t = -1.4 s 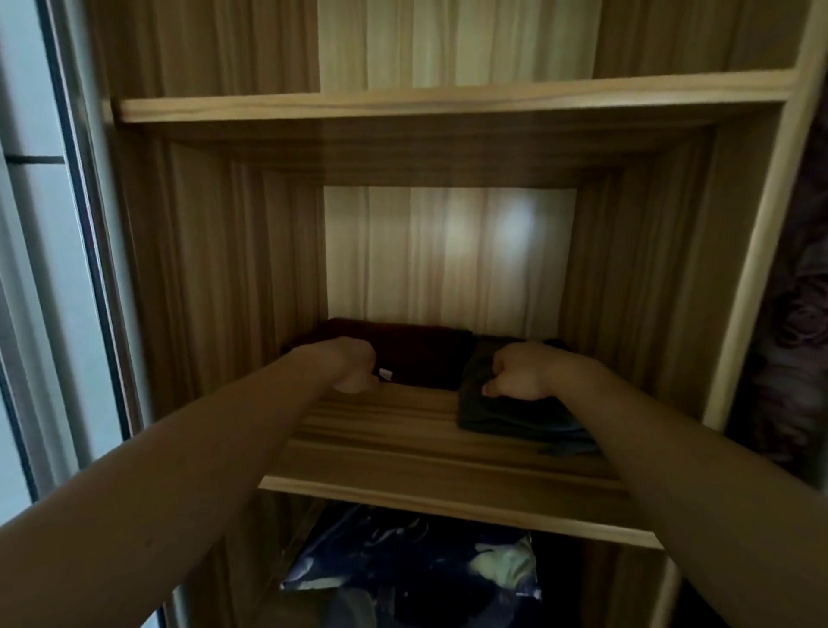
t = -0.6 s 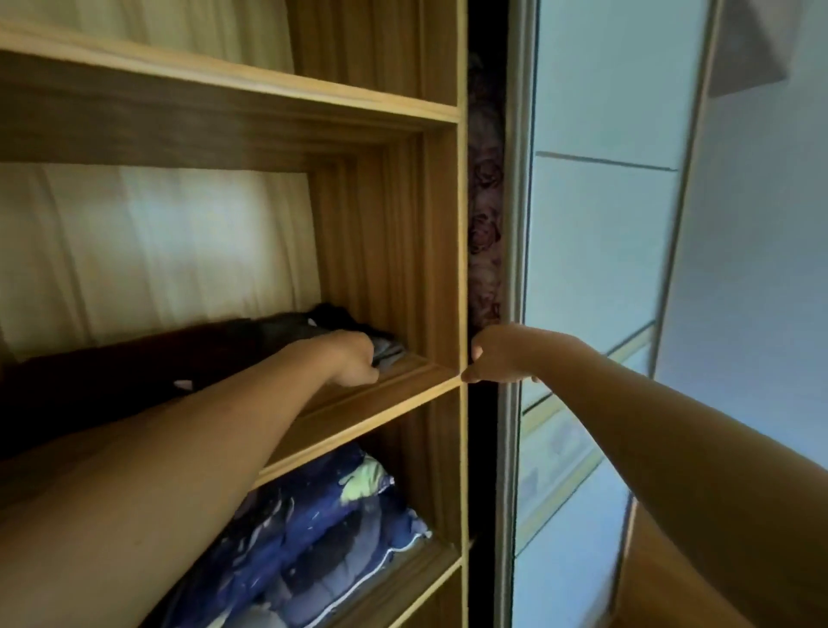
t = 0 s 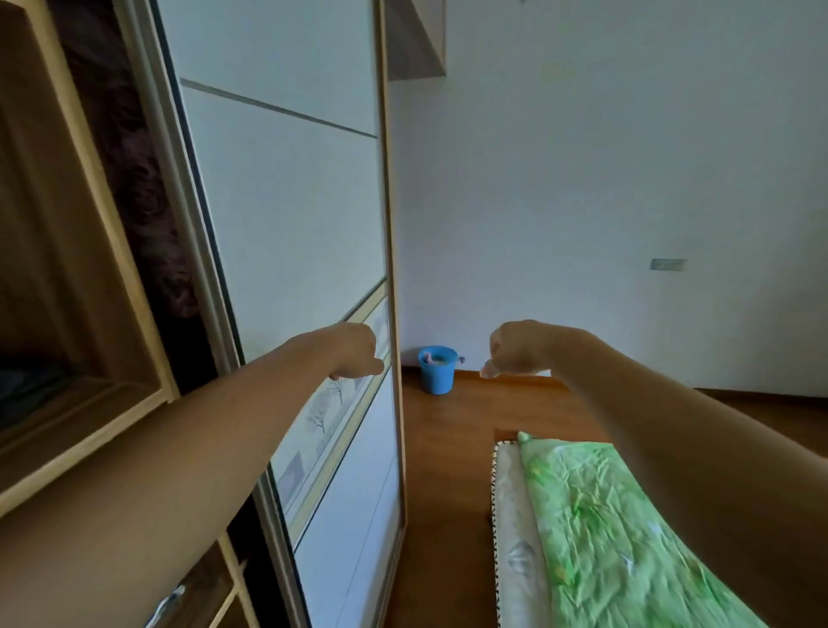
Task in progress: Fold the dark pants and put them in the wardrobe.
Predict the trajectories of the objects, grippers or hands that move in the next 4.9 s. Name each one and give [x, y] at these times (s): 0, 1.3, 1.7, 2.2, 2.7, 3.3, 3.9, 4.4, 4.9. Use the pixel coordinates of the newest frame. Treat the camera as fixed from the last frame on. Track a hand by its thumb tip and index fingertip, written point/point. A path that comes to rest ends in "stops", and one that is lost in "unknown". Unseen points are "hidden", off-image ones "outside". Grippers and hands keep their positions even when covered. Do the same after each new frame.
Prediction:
left hand: [381, 363]/[362, 364] [473, 286]/[465, 289] [503, 275]/[500, 275] [541, 268]/[542, 269] [573, 269]/[577, 271] [682, 287]/[687, 287] [816, 312]/[827, 315] outside outside
right hand: [480, 371]/[494, 357] [518, 292]/[525, 292] [540, 280]/[547, 280] [573, 279]/[584, 278] [593, 281]/[604, 284] [696, 303]/[708, 310] [825, 327]/outside outside outside

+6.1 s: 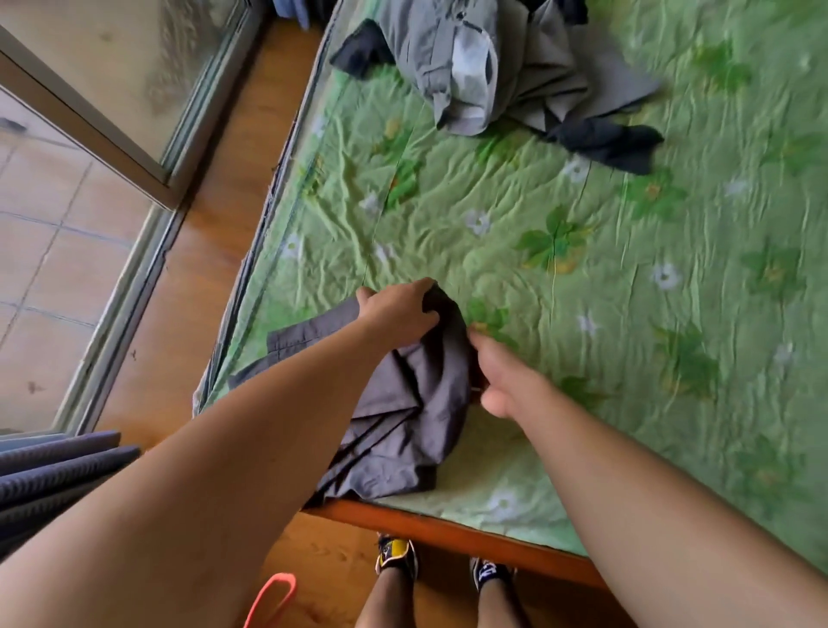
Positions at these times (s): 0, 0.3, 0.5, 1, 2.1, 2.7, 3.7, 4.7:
dark gray pants: [399, 401] [425, 330] [530, 188] hidden hidden hidden hidden hidden
left hand: [432, 311]/[428, 285] [455, 208]/[446, 186] outside unknown
right hand: [461, 321]/[436, 344] [528, 214]/[505, 241] [692, 29]/[672, 42] unknown

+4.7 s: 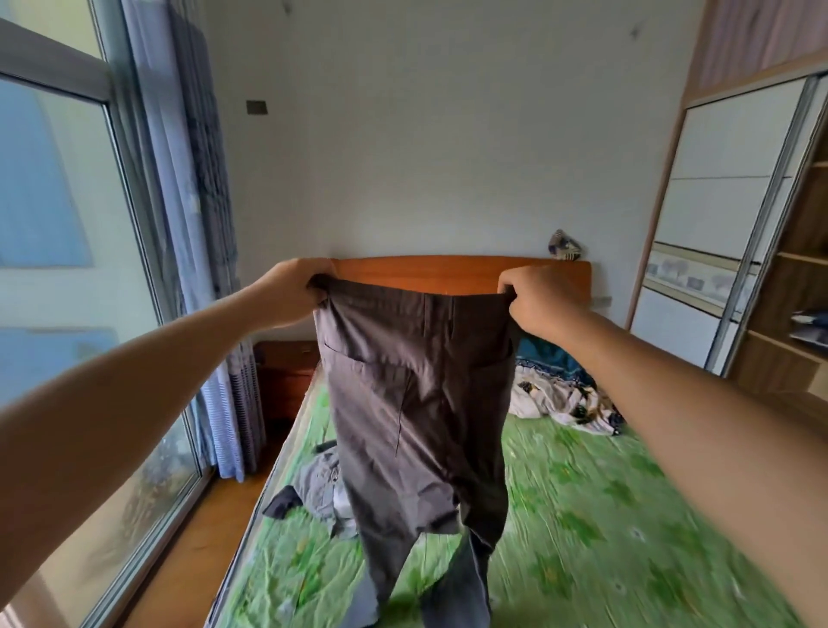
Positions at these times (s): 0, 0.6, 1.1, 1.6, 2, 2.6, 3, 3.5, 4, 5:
dark gray pants: [420, 434] [494, 453] [481, 449] [496, 430] [517, 429] [517, 445] [474, 444] [443, 447] [472, 445] [515, 412]
left hand: [313, 292]/[332, 289] [448, 317]/[463, 319] [445, 323]/[458, 316] [437, 311]/[443, 303] [445, 328]/[465, 315] [454, 333]/[461, 322] [434, 318]/[445, 310] [420, 319]/[435, 314] [415, 337]/[410, 330] [492, 263]/[486, 253]
right hand: [528, 300]/[502, 301] [510, 318]/[506, 318] [568, 376]/[533, 359] [532, 316]/[528, 313] [544, 317]/[547, 311] [550, 332]/[534, 319] [534, 356]/[532, 348] [509, 378]/[510, 361] [501, 334]/[502, 334] [525, 303]/[519, 272]

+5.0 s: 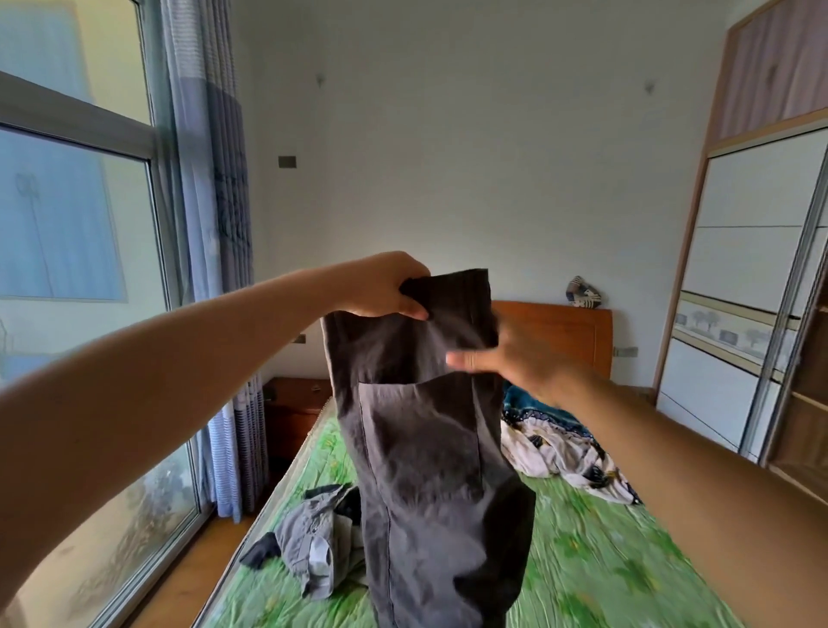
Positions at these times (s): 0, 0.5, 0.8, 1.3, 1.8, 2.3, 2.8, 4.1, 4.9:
dark gray pants: [433, 479] [418, 482] [383, 473] [335, 472] [348, 481] [398, 528] [580, 561] [509, 593] outside
left hand: [423, 316]/[418, 304] [396, 280]/[395, 264] [363, 256]/[361, 243] [297, 258]/[296, 245] [321, 265]/[318, 252] [363, 314]/[361, 298] [477, 273]/[470, 225] [482, 495]/[475, 466] outside
right hand: [446, 359]/[449, 326] [449, 438]/[448, 420] [465, 410]/[447, 438] [431, 427]/[427, 407] [435, 446]/[444, 433] [464, 314]/[467, 292] [685, 285]/[658, 260] [533, 500]/[549, 477] outside

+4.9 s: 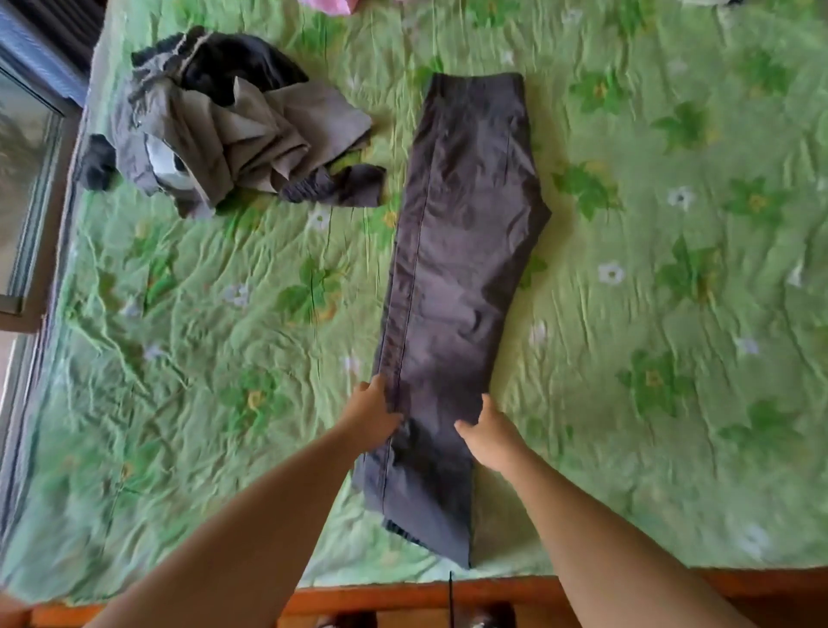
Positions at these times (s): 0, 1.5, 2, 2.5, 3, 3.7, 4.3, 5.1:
dark gray pants: [450, 311] [437, 391] [438, 397] [450, 300] [448, 291] [454, 310] [457, 283] [457, 328]
left hand: [399, 415]/[385, 377] [360, 554]/[359, 553] [348, 530]/[372, 538] [390, 423]/[385, 409] [401, 401]/[391, 386] [397, 413]/[396, 392] [406, 375]/[405, 371] [402, 404]/[401, 414]
right hand: [457, 419]/[487, 400] [437, 566]/[429, 575] [467, 574]/[437, 558] [453, 436]/[474, 420] [449, 405]/[459, 397] [467, 420]/[479, 396] [471, 390]/[478, 391] [469, 423]/[473, 429]

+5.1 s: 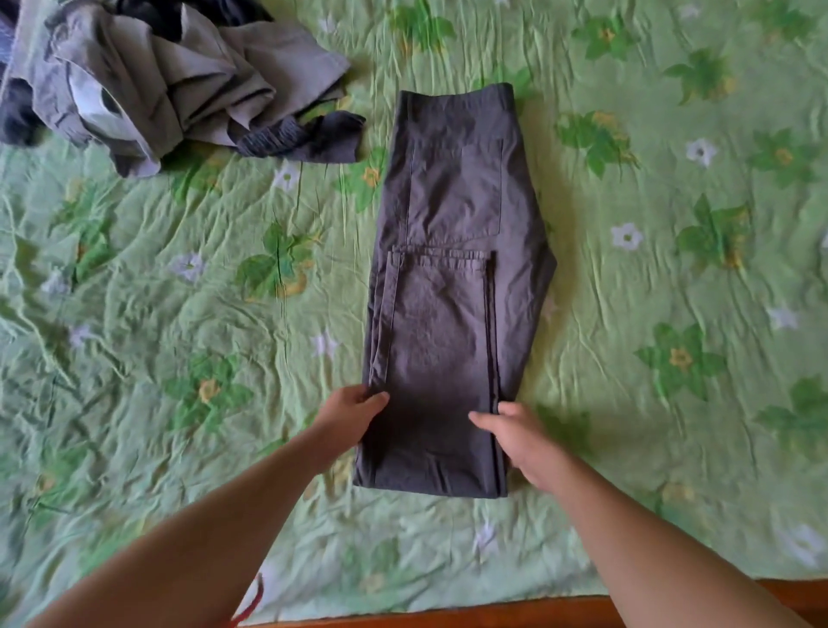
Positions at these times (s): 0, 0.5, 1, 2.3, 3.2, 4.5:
dark gray pants: [450, 304] [450, 278] [453, 274] [450, 333] [454, 303] [452, 314]
left hand: [387, 395]/[386, 407] [390, 239]/[403, 199] [394, 346]/[392, 342] [399, 262]/[391, 242] [434, 205]/[424, 166] [413, 336]/[394, 292]
right hand: [466, 416]/[471, 423] [485, 234]/[497, 219] [477, 370]/[483, 364] [473, 280]/[480, 269] [457, 207]/[472, 172] [538, 341]/[541, 306]

